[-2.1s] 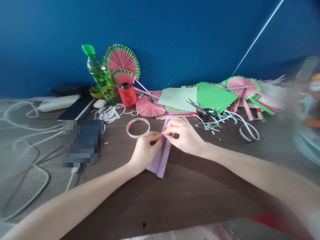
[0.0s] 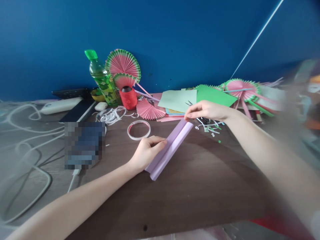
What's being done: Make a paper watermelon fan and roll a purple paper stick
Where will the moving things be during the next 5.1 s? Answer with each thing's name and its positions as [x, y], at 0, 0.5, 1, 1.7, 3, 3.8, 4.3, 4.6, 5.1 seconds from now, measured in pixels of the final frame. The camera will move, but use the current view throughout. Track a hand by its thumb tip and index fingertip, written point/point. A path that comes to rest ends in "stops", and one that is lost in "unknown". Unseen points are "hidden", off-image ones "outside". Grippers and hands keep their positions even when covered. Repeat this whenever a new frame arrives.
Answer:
purple paper sheet: [170, 147] [171, 148] [170, 148] [176, 150] [178, 150] [180, 151] [177, 139] [178, 139] [173, 134]
left hand: [167, 142]/[170, 144] [167, 143]/[170, 144] [167, 142]/[170, 144] [169, 148]/[172, 151] [165, 141]/[165, 143] [164, 142]/[167, 145] [139, 124]/[137, 128] [123, 119]/[123, 124] [120, 118]/[124, 121]
right hand: [187, 116]/[186, 119] [185, 122]/[185, 125] [183, 121]/[184, 124] [181, 135]/[178, 136] [175, 142]/[173, 149] [176, 142]/[173, 149] [181, 135]/[178, 139] [180, 135]/[179, 136] [178, 128]/[173, 128]

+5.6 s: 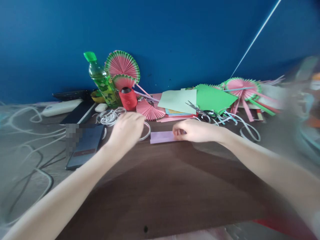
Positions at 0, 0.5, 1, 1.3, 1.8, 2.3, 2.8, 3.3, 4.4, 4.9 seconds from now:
purple paper sheet: [172, 137] [168, 134] [162, 130] [162, 129] [166, 131] [167, 133] [167, 134] [167, 136] [169, 138] [169, 139]
roll of double-sided tape: [139, 131] [139, 131] [130, 128] stops
left hand: [143, 124]/[145, 123] [159, 140]/[159, 139] [160, 141]/[157, 141] [159, 141]/[158, 142] [159, 142]/[160, 142] [164, 144]/[160, 145] [165, 147]/[162, 148] [164, 145]/[164, 149] [167, 163]/[163, 158] [166, 160]/[162, 160]
right hand: [176, 138]/[176, 137] [176, 136]/[172, 136] [170, 136]/[166, 137] [169, 139]/[167, 139] [169, 142]/[170, 140] [169, 145]/[174, 142] [170, 148]/[174, 145] [175, 148]/[176, 148] [178, 161]/[182, 157] [181, 158]/[183, 157]

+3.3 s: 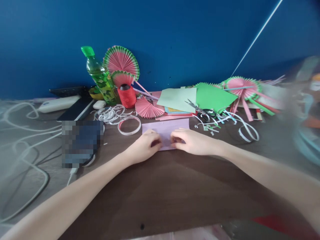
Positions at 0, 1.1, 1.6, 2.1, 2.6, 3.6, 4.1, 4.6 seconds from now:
left hand: [162, 144]/[162, 147] [165, 161]/[160, 157] [164, 158]/[160, 158] [163, 164]/[162, 157] [161, 155]/[159, 156] [160, 153]/[159, 154] [159, 150]/[158, 150] [160, 152]/[158, 151]
right hand: [173, 146]/[175, 146] [176, 159]/[180, 155] [179, 156]/[181, 155] [179, 157]/[180, 155] [180, 153]/[180, 153] [180, 152]/[182, 153] [179, 147]/[181, 147] [181, 150]/[180, 149]

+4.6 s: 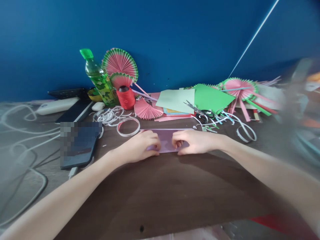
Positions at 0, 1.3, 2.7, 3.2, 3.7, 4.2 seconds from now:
purple paper sheet: [166, 140] [166, 138] [165, 133] [165, 133] [165, 131] [165, 131]
left hand: [159, 154]/[157, 153] [157, 146]/[157, 148] [156, 141]/[155, 144] [155, 143]/[154, 143] [154, 138]/[154, 140] [154, 137]/[154, 140]
right hand: [179, 151]/[179, 150] [178, 147]/[179, 147] [176, 141]/[178, 141] [177, 142]/[178, 141] [176, 137]/[179, 137] [176, 137]/[178, 136]

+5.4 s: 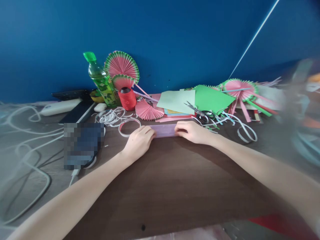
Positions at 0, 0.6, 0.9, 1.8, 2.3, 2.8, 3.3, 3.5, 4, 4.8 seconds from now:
left hand: [154, 135]/[154, 136] [155, 136]/[154, 138] [155, 135]/[154, 138] [155, 134]/[152, 137] [153, 133]/[152, 136] [152, 132]/[151, 135] [151, 132]/[151, 135] [151, 132]/[150, 135] [150, 131]/[150, 134] [151, 138]/[157, 129]
right hand: [175, 133]/[178, 136] [175, 134]/[178, 134] [175, 132]/[178, 134] [175, 131]/[179, 133] [174, 129]/[179, 131] [175, 129]/[177, 131] [175, 128]/[178, 129] [176, 128]/[178, 129] [175, 127]/[179, 130] [176, 128]/[169, 127]

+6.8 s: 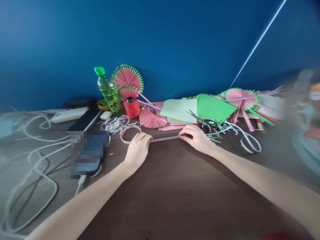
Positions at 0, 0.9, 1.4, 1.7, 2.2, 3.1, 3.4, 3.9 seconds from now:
purple paper sheet: [166, 139] [168, 141] [168, 142] [168, 146] [168, 146] [166, 140] [166, 137] [165, 135]
left hand: [150, 139]/[152, 142] [160, 145]/[161, 140] [162, 147]/[165, 144] [164, 149]/[164, 151] [164, 147]/[161, 150] [153, 140]/[152, 143] [149, 139]/[152, 138] [148, 137]/[150, 138]
right hand: [180, 137]/[180, 138] [179, 141]/[173, 138] [174, 145]/[169, 145] [171, 147]/[172, 151] [172, 145]/[174, 147] [179, 138]/[178, 140] [181, 136]/[179, 137] [183, 134]/[179, 135]

